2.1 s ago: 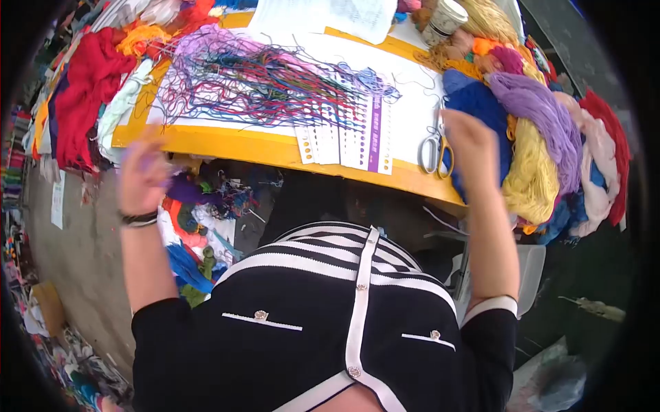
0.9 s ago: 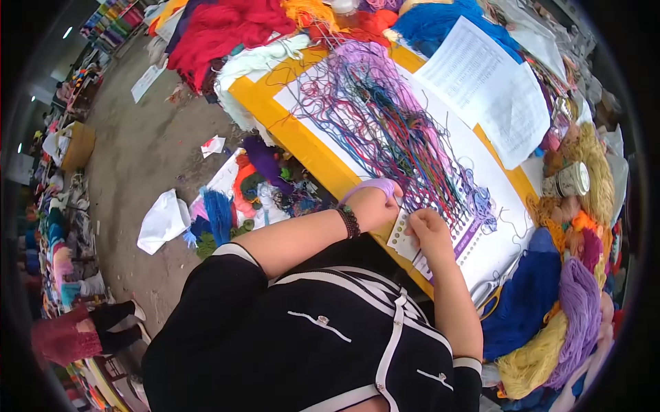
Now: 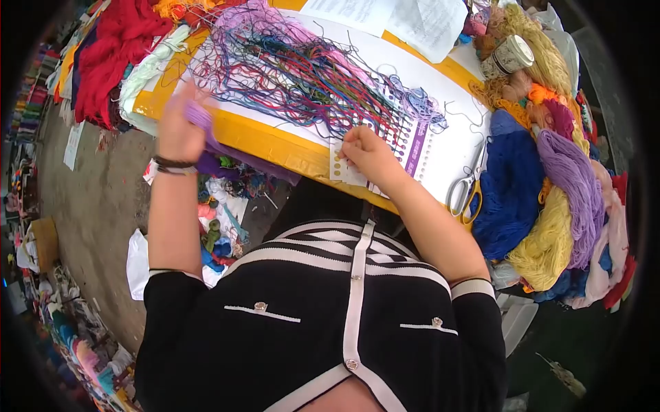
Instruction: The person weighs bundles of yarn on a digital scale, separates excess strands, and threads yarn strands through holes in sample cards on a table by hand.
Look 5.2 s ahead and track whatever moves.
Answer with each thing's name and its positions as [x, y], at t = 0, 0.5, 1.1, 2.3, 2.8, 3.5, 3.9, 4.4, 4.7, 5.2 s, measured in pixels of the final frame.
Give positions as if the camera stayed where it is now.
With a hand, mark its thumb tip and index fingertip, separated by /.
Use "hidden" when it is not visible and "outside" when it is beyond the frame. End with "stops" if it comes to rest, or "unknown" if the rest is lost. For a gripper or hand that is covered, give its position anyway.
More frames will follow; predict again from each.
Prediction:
light purple yarn bundle: [201, 122] [295, 163] [217, 171] [321, 127] [306, 129] [320, 124] [314, 132] [201, 101] [291, 147] [296, 166]
left hand: [186, 91]/[200, 84] [321, 172]/[331, 139] [192, 150]/[202, 130] [345, 145]/[342, 134] [331, 140]/[331, 134] [342, 146]/[341, 135] [352, 145]/[351, 130] [189, 54]/[198, 46] [313, 158]/[333, 139] [325, 180]/[345, 152]
right hand: [348, 145]/[348, 144] [318, 164]/[314, 170] [578, 153]/[575, 143] [356, 145]/[358, 157] [362, 147]/[357, 152] [355, 147]/[355, 152] [375, 135]/[371, 129] [360, 148]/[359, 139] [346, 152]/[344, 148] [384, 161]/[376, 167]

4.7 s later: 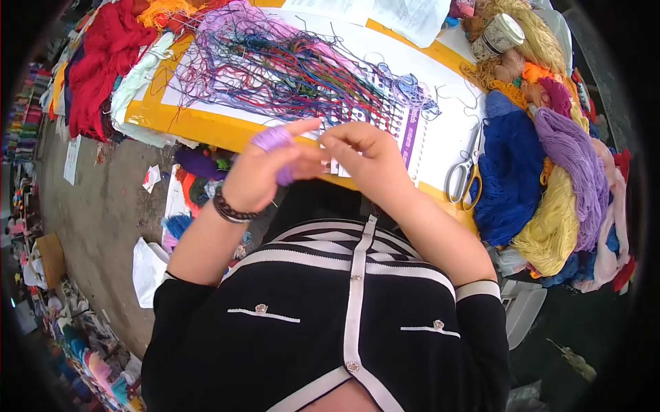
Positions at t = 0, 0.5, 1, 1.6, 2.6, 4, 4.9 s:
light purple yarn bundle: [274, 142] [281, 161] [293, 138] [319, 121] [298, 107] [307, 153] [313, 153]
left hand: [297, 151]/[317, 131] [311, 172]/[330, 143] [311, 130]/[327, 129] [347, 133]/[345, 126] [327, 115]/[330, 102] [326, 166]/[354, 148] [335, 122]/[348, 133]
right hand: [331, 143]/[329, 139] [369, 148]/[362, 155] [383, 147]/[378, 142] [361, 139]/[358, 150] [362, 139]/[361, 134] [369, 146]/[362, 150] [371, 147]/[367, 148]

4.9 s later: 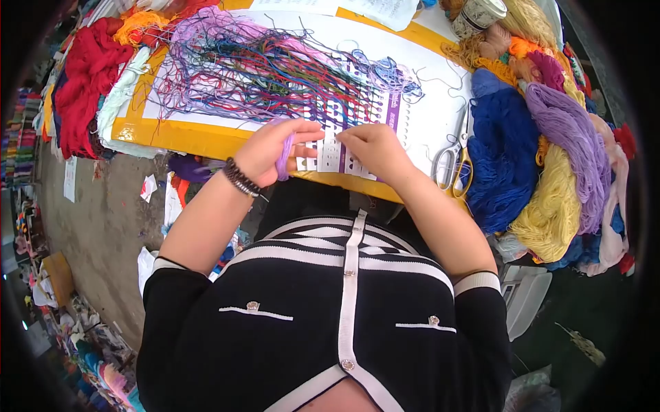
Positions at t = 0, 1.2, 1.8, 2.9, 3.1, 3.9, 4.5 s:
light purple yarn bundle: [285, 152] [294, 111] [249, 134] [312, 151] [326, 117] [324, 107] [191, 116]
left hand: [303, 118]/[320, 128] [324, 130]/[329, 111] [276, 143]/[291, 116] [334, 111]/[345, 123] [357, 123]/[356, 120] [357, 117]/[356, 104] [154, 54]/[164, 40]
right hand: [346, 140]/[343, 141] [353, 132]/[351, 128] [322, 145]/[324, 130] [367, 137]/[363, 143] [367, 135]/[364, 145] [371, 134]/[370, 132] [365, 136]/[366, 130]

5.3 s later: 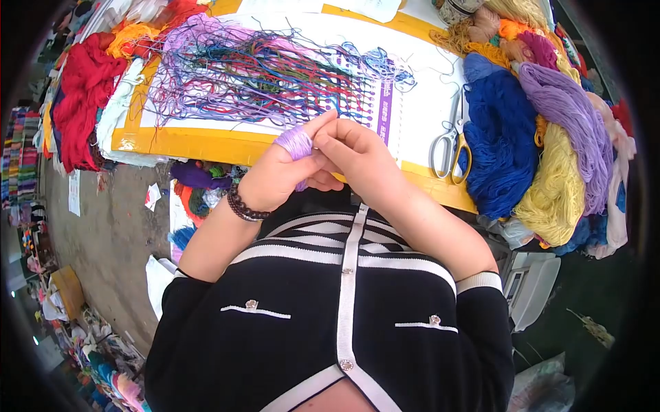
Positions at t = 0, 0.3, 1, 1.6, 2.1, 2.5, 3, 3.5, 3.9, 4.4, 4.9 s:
light purple yarn bundle: [295, 144] [298, 146] [296, 151] [284, 136] [330, 108] [314, 102] [296, 94] [261, 123] [305, 143] [245, 161] [324, 150]
left hand: [325, 155]/[332, 118] [328, 158]/[331, 119] [320, 158]/[333, 126] [302, 125]/[321, 124] [360, 123]/[358, 115] [346, 122]/[341, 103] [330, 95]/[330, 84] [278, 114]/[297, 97] [339, 156]/[346, 122] [224, 125]/[236, 98] [347, 115]/[358, 122]
right hand: [319, 143]/[312, 150] [321, 144]/[318, 152] [323, 149]/[319, 150] [400, 124]/[397, 123] [371, 124]/[370, 137] [372, 127]/[371, 128] [373, 127]/[372, 123] [357, 129]/[357, 124] [327, 145]/[324, 154] [561, 131]/[556, 122] [378, 132]/[376, 137]

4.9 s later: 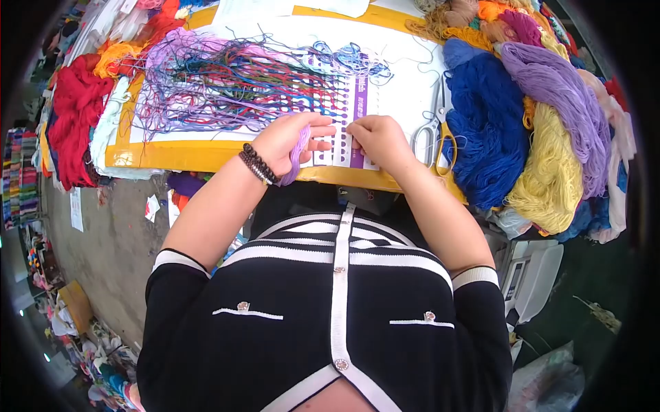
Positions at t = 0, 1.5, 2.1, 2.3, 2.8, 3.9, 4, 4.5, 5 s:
light purple yarn bundle: [297, 152] [198, 137] [236, 228] [228, 211] [213, 166] [182, 257] [167, 276] [189, 278] hidden
left hand: [316, 115]/[330, 121] [176, 83]/[187, 64] [215, 262]/[230, 287] [186, 241]/[187, 246] [154, 235]/[127, 191] [150, 282]/[147, 278] [142, 292]/[138, 288] [221, 272]/[216, 269] unknown
right hand: [352, 129]/[351, 134] [354, 128]/[353, 124] [202, 214]/[202, 216] [197, 241]/[208, 256] [201, 203]/[180, 193] [213, 207]/[212, 203] [211, 207]/[210, 203] [223, 205]/[223, 202] [257, 199]/[255, 193]

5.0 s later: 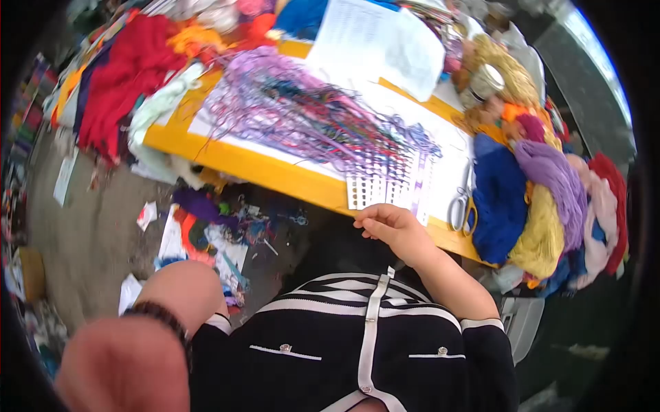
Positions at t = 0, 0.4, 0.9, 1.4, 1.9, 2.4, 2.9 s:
right hand: [366, 224]/[358, 220] [394, 214]/[386, 212] [395, 203]/[387, 202] [395, 200]/[386, 199] [539, 153]/[538, 125] unknown

